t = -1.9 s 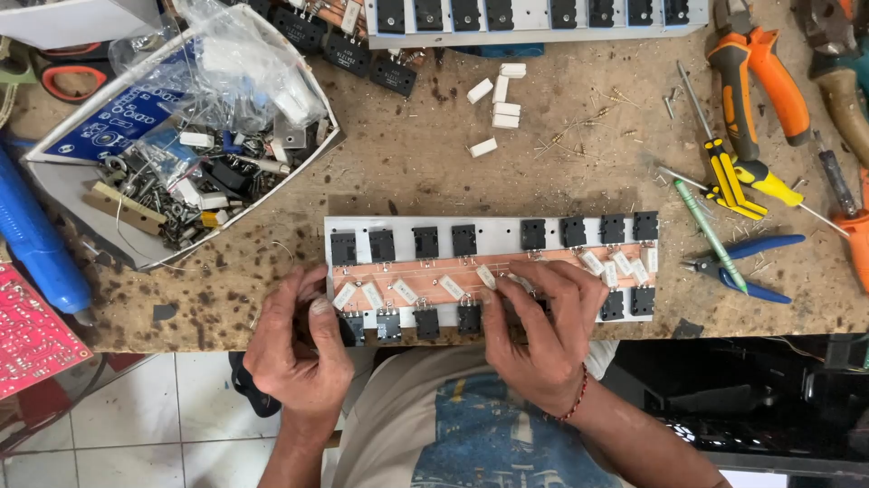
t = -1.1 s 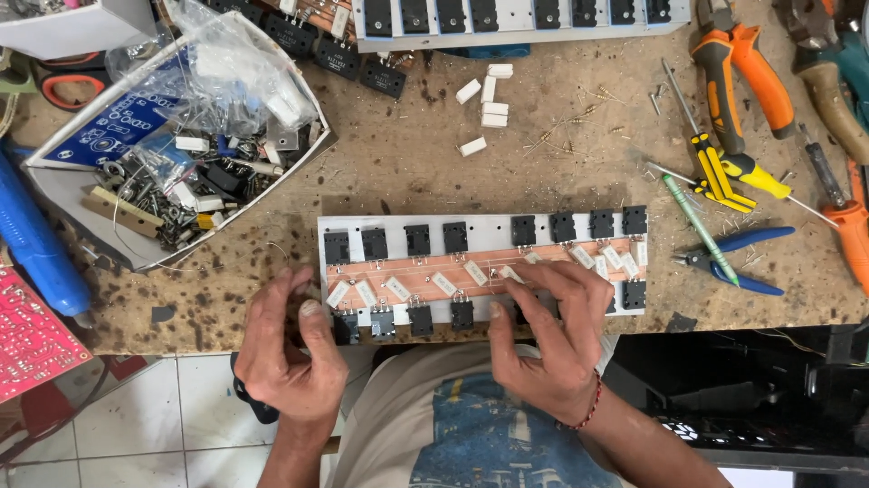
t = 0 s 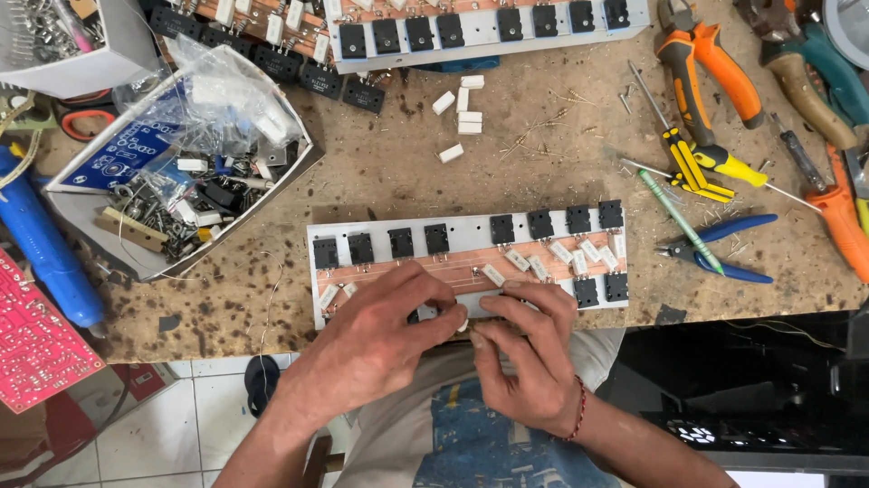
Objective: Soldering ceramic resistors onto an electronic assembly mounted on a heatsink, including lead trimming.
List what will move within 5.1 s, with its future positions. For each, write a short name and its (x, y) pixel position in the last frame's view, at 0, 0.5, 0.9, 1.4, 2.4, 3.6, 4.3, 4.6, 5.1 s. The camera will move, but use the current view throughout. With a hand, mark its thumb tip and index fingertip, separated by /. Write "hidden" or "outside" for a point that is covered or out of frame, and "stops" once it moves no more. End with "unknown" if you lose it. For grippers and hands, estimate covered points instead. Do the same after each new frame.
white ceramic resistor: (462, 323) hidden hidden hidden (454, 283) (466, 341) (433, 327) (435, 330) (440, 325)
blue-handled flush cutters: (710, 249) (710, 249) (710, 249) (710, 249) (713, 246) (517, 275) (505, 353) (482, 354) (484, 352)
left hand: (424, 312)/(456, 317) (442, 282)/(470, 299) (438, 272)/(472, 286) (431, 270)/(453, 267) (427, 268)/(467, 262) (446, 331)/(465, 327) (404, 306)/(426, 321) (400, 308)/(429, 322) (410, 306)/(434, 321)
right hand: (474, 333)/(478, 328) (467, 277)/(473, 289) (465, 263)/(478, 271) (674, 273)/(673, 267) (723, 271)/(730, 221) (474, 320)/(484, 297) (482, 381)/(491, 387) (478, 378)/(452, 380) (482, 373)/(465, 380)

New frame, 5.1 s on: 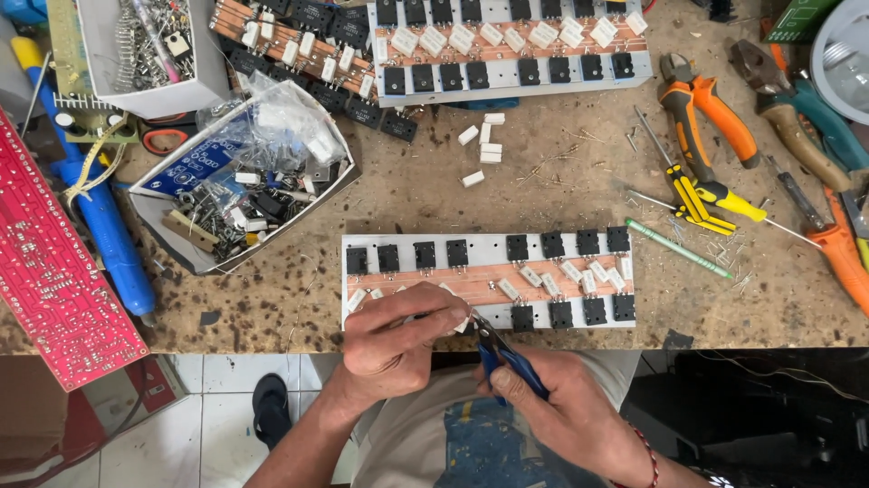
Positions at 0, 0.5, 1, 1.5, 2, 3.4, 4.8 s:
white ceramic resistor: (462, 324) (471, 326) (465, 323) (474, 326) (469, 289) (489, 294) (477, 280)
blue-handled flush cutters: (500, 355) (502, 356) (500, 354) (507, 355) (679, 261) stops
left hand: (435, 307)/(457, 317) (443, 310)/(466, 317) (437, 304)/(459, 314) (455, 314)/(473, 317) (463, 286)/(475, 277) (494, 288)/(503, 285) (446, 252)/(481, 240)
right hand: (497, 374)/(480, 383) (495, 365)/(485, 383) (492, 364)/(495, 392) (496, 363)/(511, 389) (661, 273)/(700, 296) (527, 287)/(500, 296) (526, 300)/(532, 287)

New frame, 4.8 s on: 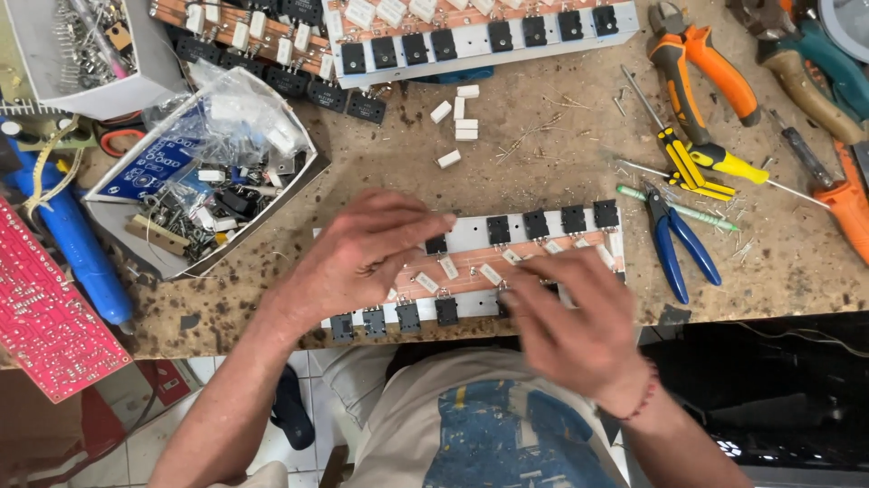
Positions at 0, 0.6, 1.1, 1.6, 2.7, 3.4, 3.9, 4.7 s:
white ceramic resistor: (449, 268) (433, 261) (433, 260) (440, 259) (451, 326) (449, 276) (441, 266) (446, 264)
left hand: (415, 240)/(449, 226) (345, 261)/(337, 234) (343, 255)/(342, 227) (378, 261)/(388, 242) (444, 318)/(450, 292) (318, 221)/(303, 186) (265, 235)/(249, 192) (274, 232)/(265, 194)
right hand: (501, 287)/(505, 274) (433, 262)/(447, 267) (430, 258)/(439, 257) (434, 257)/(448, 256) (465, 328)/(472, 321) (443, 275)/(457, 278) (432, 262)/(451, 273) (445, 262)/(454, 263)

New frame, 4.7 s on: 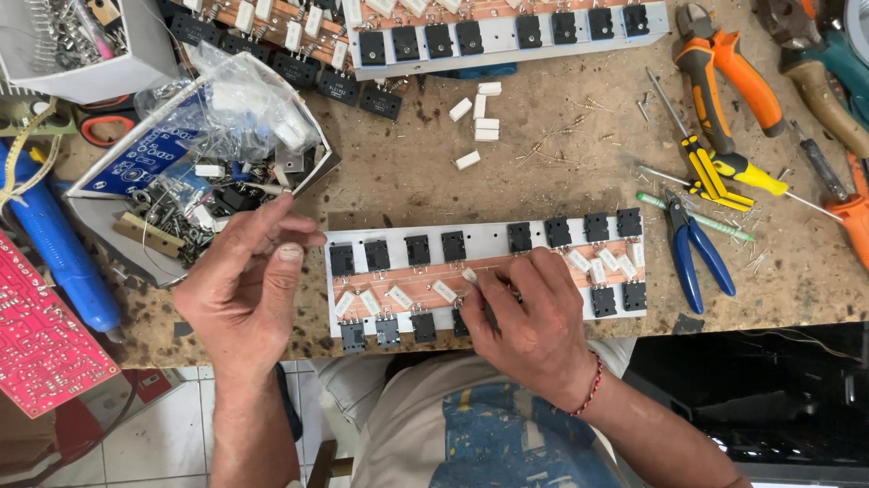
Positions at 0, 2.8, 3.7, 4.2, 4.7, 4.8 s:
orange-handled soldering iron: (850, 211) (745, 334) (555, 339) (521, 353) (582, 302) (567, 296)
thin solder wire: hidden hidden (461, 373) (462, 375) (482, 349) (477, 346)
left hand: (295, 244)/(286, 202) (224, 380)/(253, 361) (431, 323)/(444, 291) (435, 325)/(420, 290) (451, 343)/(449, 335) (452, 338)/(445, 336)
right hand: (473, 275)/(483, 277) (766, 281)/(743, 282) (486, 385)/(478, 330) (457, 394)/(451, 361) (492, 345)/(499, 331) (497, 344)/(495, 323)

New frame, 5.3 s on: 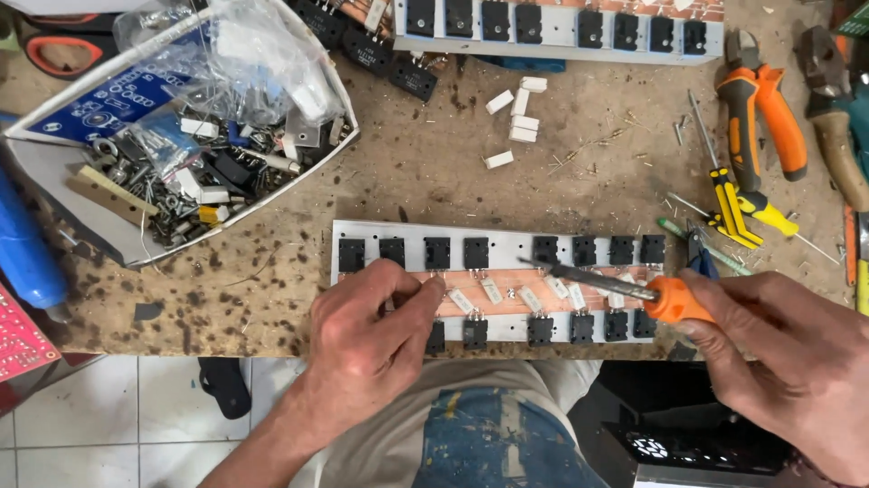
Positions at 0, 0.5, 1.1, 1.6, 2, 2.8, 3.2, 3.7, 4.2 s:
orange-handled soldering iron: (665, 300) (635, 292) (625, 295) stops
left hand: (432, 290)/(436, 294) (429, 279)/(436, 280) (426, 274)/(435, 276) (432, 271)/(436, 273) (433, 269)/(434, 274) (435, 272)/(438, 269) (435, 269)/(437, 269) (429, 268)/(441, 269) (434, 269)/(446, 268)
right hand: (697, 331)/(695, 271) (660, 314)/(660, 279) (652, 310)/(656, 296) stops

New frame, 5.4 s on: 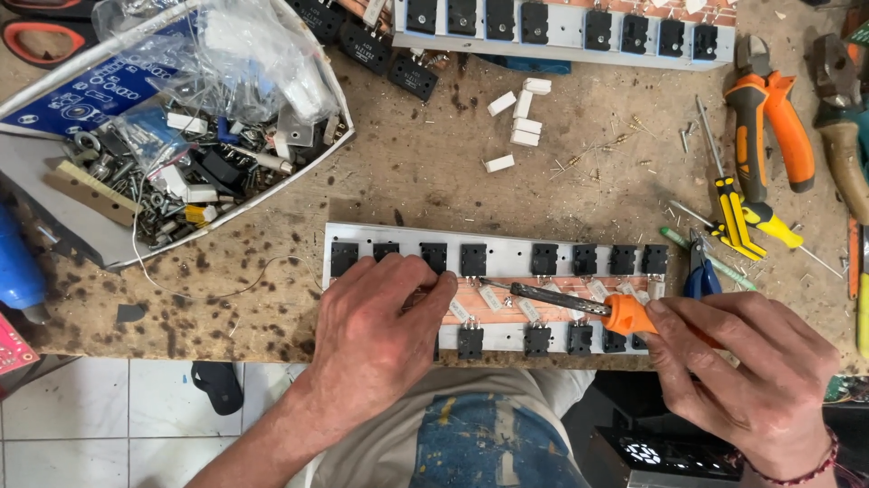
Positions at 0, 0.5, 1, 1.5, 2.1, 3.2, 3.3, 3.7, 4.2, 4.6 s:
orange-handled soldering iron: (622, 314) (621, 315) (626, 314) (635, 311) (706, 318) (725, 327) (723, 329) (764, 331) outside (840, 287)
left hand: (427, 278)/(446, 278) (433, 278)/(448, 279) (426, 278)/(447, 280) (435, 281)/(437, 287) (438, 282)/(429, 255) (508, 313)/(512, 303) (509, 312)/(511, 304) (515, 324)/(511, 311) (517, 340)/(515, 322) (515, 327)/(512, 306)
right hand: (651, 330)/(655, 319) (652, 331)/(655, 319) (655, 327)/(661, 319) (663, 322)/(673, 314) (719, 341)/(748, 323) (724, 349)/(758, 337) (721, 348)/(755, 338) (765, 350)/(795, 347) outside (834, 304)/(859, 297)

